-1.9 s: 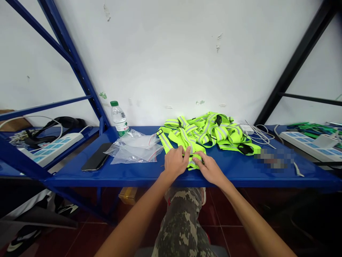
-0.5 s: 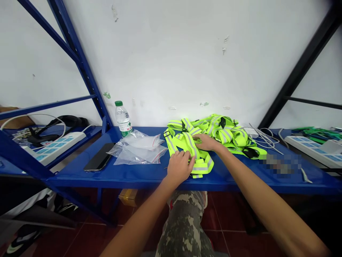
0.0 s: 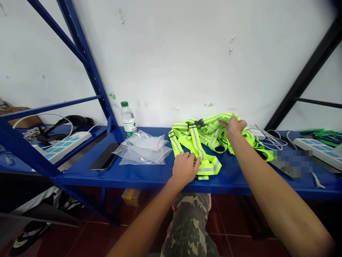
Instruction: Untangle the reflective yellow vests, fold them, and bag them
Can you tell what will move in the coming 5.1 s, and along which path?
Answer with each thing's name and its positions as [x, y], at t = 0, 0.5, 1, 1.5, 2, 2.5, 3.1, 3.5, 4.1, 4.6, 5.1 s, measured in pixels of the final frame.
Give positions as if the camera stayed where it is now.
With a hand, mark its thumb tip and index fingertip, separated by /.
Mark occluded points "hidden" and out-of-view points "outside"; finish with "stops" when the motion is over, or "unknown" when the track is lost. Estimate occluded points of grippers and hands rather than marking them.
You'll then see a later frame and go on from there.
left hand: [200, 159]/[194, 161] [200, 158]/[194, 161] [200, 158]/[194, 161] [197, 157]/[194, 161] [199, 158]/[196, 158] [196, 157]/[194, 154] [185, 155]/[188, 151] [183, 149]/[184, 152] [188, 145]/[190, 147] [192, 150]/[192, 147] [191, 153]/[191, 149]
right hand: [215, 119]/[215, 115] [201, 131]/[205, 135] [196, 130]/[197, 126] [192, 133]/[193, 128] [203, 153]/[203, 149] [202, 161]/[197, 155] [202, 170]/[198, 163] [200, 160]/[203, 165] [201, 151]/[199, 155] [199, 153]/[198, 158] [194, 172]/[196, 162]

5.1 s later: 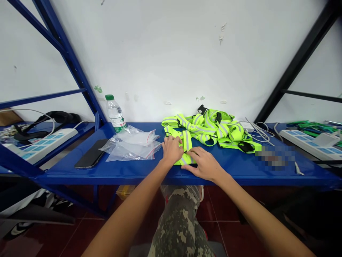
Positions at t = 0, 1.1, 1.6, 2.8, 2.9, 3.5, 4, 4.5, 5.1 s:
left hand: [181, 147]/[181, 144] [183, 146]/[179, 153] [179, 138]/[178, 149] [184, 147]/[182, 147] [184, 147]/[182, 148] [187, 142]/[181, 146] [182, 140]/[179, 145] [178, 139]/[177, 139] [183, 146]/[180, 147]
right hand: [183, 166]/[186, 156] [186, 156]/[186, 154] [187, 140]/[191, 148] [190, 143]/[191, 149] [186, 158]/[185, 150] [189, 148]/[190, 150] [185, 142]/[184, 144] [180, 158]/[183, 143] [180, 156]/[181, 141]

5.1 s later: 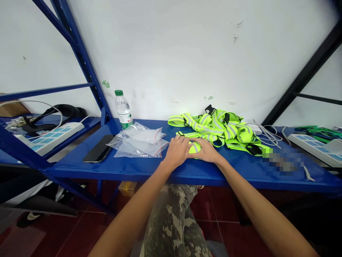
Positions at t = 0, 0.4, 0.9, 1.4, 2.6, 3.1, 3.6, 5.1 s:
reflective yellow strap vest: [191, 146] [189, 145] [185, 147] [186, 143] [188, 143] [190, 141] [192, 139] [190, 137]
clear plastic zip bag: [145, 133] [145, 133] [145, 133] [160, 134] [172, 125] [176, 128] [179, 128] [179, 129]
left hand: [192, 145]/[188, 146] [186, 142]/[185, 144] [181, 138]/[179, 139] [165, 134]/[166, 134] [181, 138]/[182, 131] [188, 142]/[190, 136] [191, 142]/[193, 137] [190, 130]/[188, 131]
right hand: [187, 155]/[189, 140] [187, 150]/[186, 141] [182, 152]/[181, 142] [185, 147]/[186, 138] [188, 147]/[189, 138] [189, 146]/[191, 139] [190, 143]/[194, 134] [191, 145]/[198, 137]

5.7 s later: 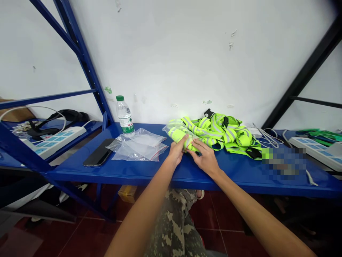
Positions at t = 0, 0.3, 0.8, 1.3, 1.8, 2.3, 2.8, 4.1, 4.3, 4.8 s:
reflective yellow strap vest: [183, 138] [182, 137] [183, 138] [187, 136] [185, 136] [185, 136] [185, 136] [184, 131] stops
clear plastic zip bag: [178, 134] [180, 135] [181, 137] [187, 136] [186, 136] [186, 136] [186, 136] [186, 133] stops
left hand: [190, 135]/[189, 136] [192, 137]/[191, 138] [188, 135]/[189, 138] [197, 139]/[196, 143] [194, 140]/[193, 141] [196, 143]/[195, 142] [194, 140]/[196, 143] [191, 138]/[190, 138] [192, 139]/[190, 137] [195, 144]/[191, 138]
right hand: [190, 150]/[189, 144] [191, 150]/[189, 145] [194, 149]/[189, 142] [197, 147]/[194, 148] [191, 149]/[191, 146] [197, 147]/[191, 141] [194, 145]/[193, 141] [200, 142]/[199, 140] [198, 142]/[199, 140] [198, 140]/[200, 139]

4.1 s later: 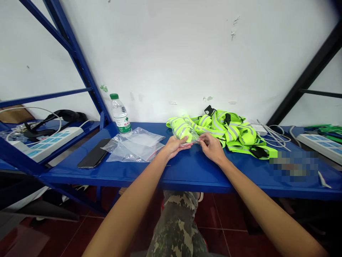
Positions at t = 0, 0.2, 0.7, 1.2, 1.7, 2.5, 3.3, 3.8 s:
left hand: [189, 137]/[189, 137] [190, 139]/[188, 136] [193, 144]/[189, 137] [193, 141]/[189, 142] [195, 145]/[190, 142] [195, 146]/[192, 141] [197, 143]/[192, 141] [196, 143]/[191, 141]
right hand: [200, 141]/[198, 139] [197, 141]/[198, 139] [196, 139]/[199, 138] [195, 139]/[198, 141] [196, 139]/[198, 141] [196, 142]/[200, 141] [195, 144]/[200, 140] [193, 145]/[199, 141]

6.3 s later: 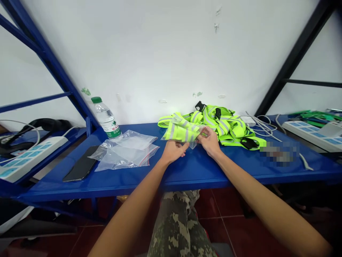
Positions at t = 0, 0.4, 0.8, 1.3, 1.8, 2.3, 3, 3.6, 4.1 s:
reflective yellow strap vest: [182, 131] [179, 133] [177, 136] [175, 137] [172, 137] [173, 135] [169, 138] stops
clear plastic zip bag: [183, 132] [180, 133] [178, 136] [175, 137] [172, 135] [173, 134] [171, 137] stops
left hand: [190, 143]/[186, 146] [187, 138]/[186, 149] [189, 143]/[185, 146] [185, 124]/[179, 128] [180, 121]/[177, 127] [180, 119]/[178, 124] [179, 123]/[176, 125] [188, 132]/[181, 124] [185, 134]/[182, 126]
right hand: [195, 135]/[198, 129] [193, 134]/[194, 131] [193, 131]/[191, 129] [189, 132]/[188, 131] [188, 129]/[188, 132] [188, 132]/[187, 133] [186, 136]/[185, 135] [187, 134]/[187, 135] [186, 139]/[187, 134]

